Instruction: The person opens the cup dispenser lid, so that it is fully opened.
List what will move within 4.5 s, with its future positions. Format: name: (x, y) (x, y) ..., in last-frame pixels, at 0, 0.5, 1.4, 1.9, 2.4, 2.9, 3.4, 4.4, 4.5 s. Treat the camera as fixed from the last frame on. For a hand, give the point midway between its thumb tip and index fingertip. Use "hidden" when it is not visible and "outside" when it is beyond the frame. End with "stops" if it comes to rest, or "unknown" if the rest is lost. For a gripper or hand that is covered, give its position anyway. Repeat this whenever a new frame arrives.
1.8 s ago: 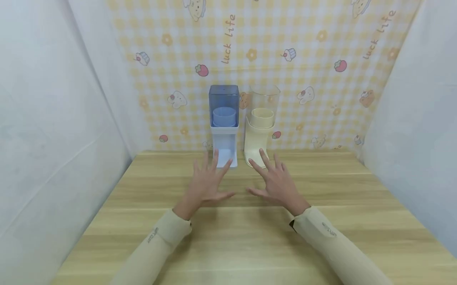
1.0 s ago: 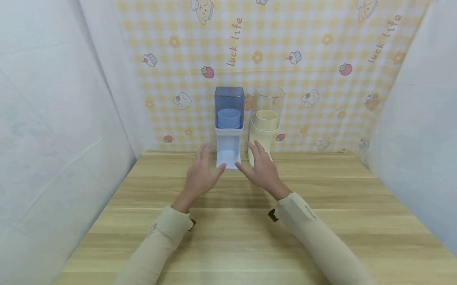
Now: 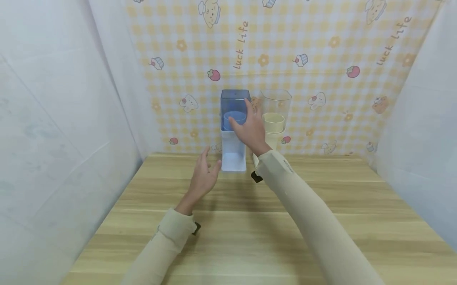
light blue cup dispenser body: (233, 143) (233, 143) (232, 144) (230, 146) (228, 149) (226, 152) (224, 155) (228, 166) (228, 167)
translucent blue square dispenser lid: (235, 109) (235, 109) (234, 110) (232, 111) (231, 113) (228, 116) (226, 120) (229, 130) (231, 131)
left hand: (212, 153) (212, 158) (210, 160) (210, 161) (211, 162) (209, 162) (208, 164) stops
right hand: (234, 107) (229, 97) (227, 101) (226, 105) (227, 107) (227, 110) (228, 113) (236, 123) (237, 124)

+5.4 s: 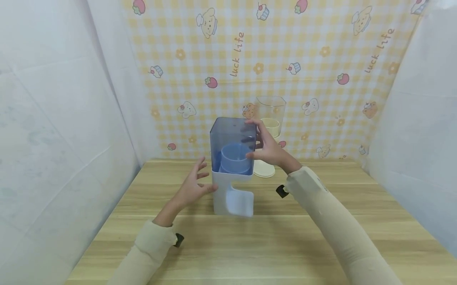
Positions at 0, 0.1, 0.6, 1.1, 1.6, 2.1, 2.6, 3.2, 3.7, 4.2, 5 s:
light blue cup dispenser body: (231, 180) (232, 182) (236, 191) (239, 196) stops
translucent blue square dispenser lid: (233, 145) (234, 147) (238, 154) (241, 157) stops
left hand: (208, 170) (209, 172) (217, 176) (225, 177) (225, 182) (226, 179) stops
right hand: (243, 138) (243, 138) (247, 144) (251, 143) (250, 144) (250, 145) (247, 145) (247, 145) (247, 145) (249, 147) (250, 142)

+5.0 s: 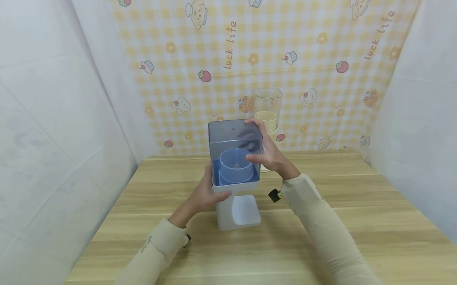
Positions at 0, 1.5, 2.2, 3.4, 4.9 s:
translucent blue square dispenser lid: (236, 151) (237, 153) (235, 153) (247, 140) (290, 141)
right hand: (243, 137) (247, 141) (246, 142) (261, 125) (309, 132)

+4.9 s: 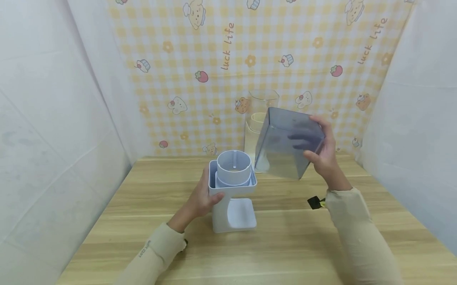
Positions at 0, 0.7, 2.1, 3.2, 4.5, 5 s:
translucent blue square dispenser lid: (288, 142) (286, 161) (290, 182) (294, 178) (293, 171) (292, 167)
right hand: (306, 133) (299, 156) (302, 176) (306, 174) (303, 167) (303, 163)

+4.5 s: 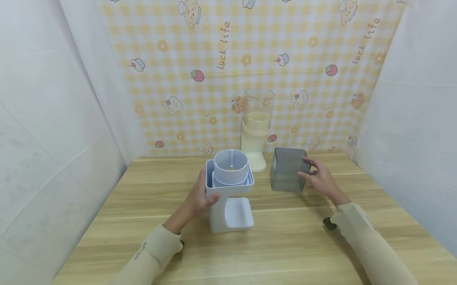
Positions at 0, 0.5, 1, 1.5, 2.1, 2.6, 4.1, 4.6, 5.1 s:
translucent blue square dispenser lid: (289, 169) (288, 166) (288, 162) (290, 158) (288, 155) (286, 153) (284, 149) (285, 149) (282, 146)
right hand: (300, 166) (299, 162) (298, 158) (297, 154) (295, 151) (295, 150) (296, 148) (296, 147) (302, 144)

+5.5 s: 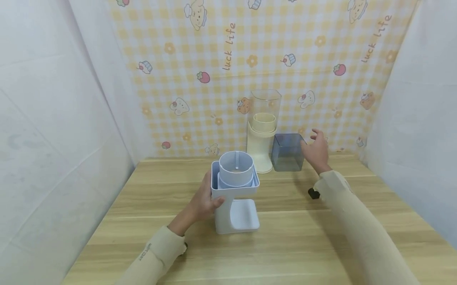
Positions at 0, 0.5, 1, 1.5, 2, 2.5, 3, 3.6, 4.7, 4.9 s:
cream cup dispenser with clear lid: (263, 131) (263, 131) (263, 131) (263, 131) (263, 131) (262, 132) (262, 133) (264, 136) (272, 148) (273, 150)
right hand: (307, 134) (292, 117) (280, 100) (270, 96) (265, 100) (261, 102) (263, 104) (265, 106) (277, 119) (280, 121)

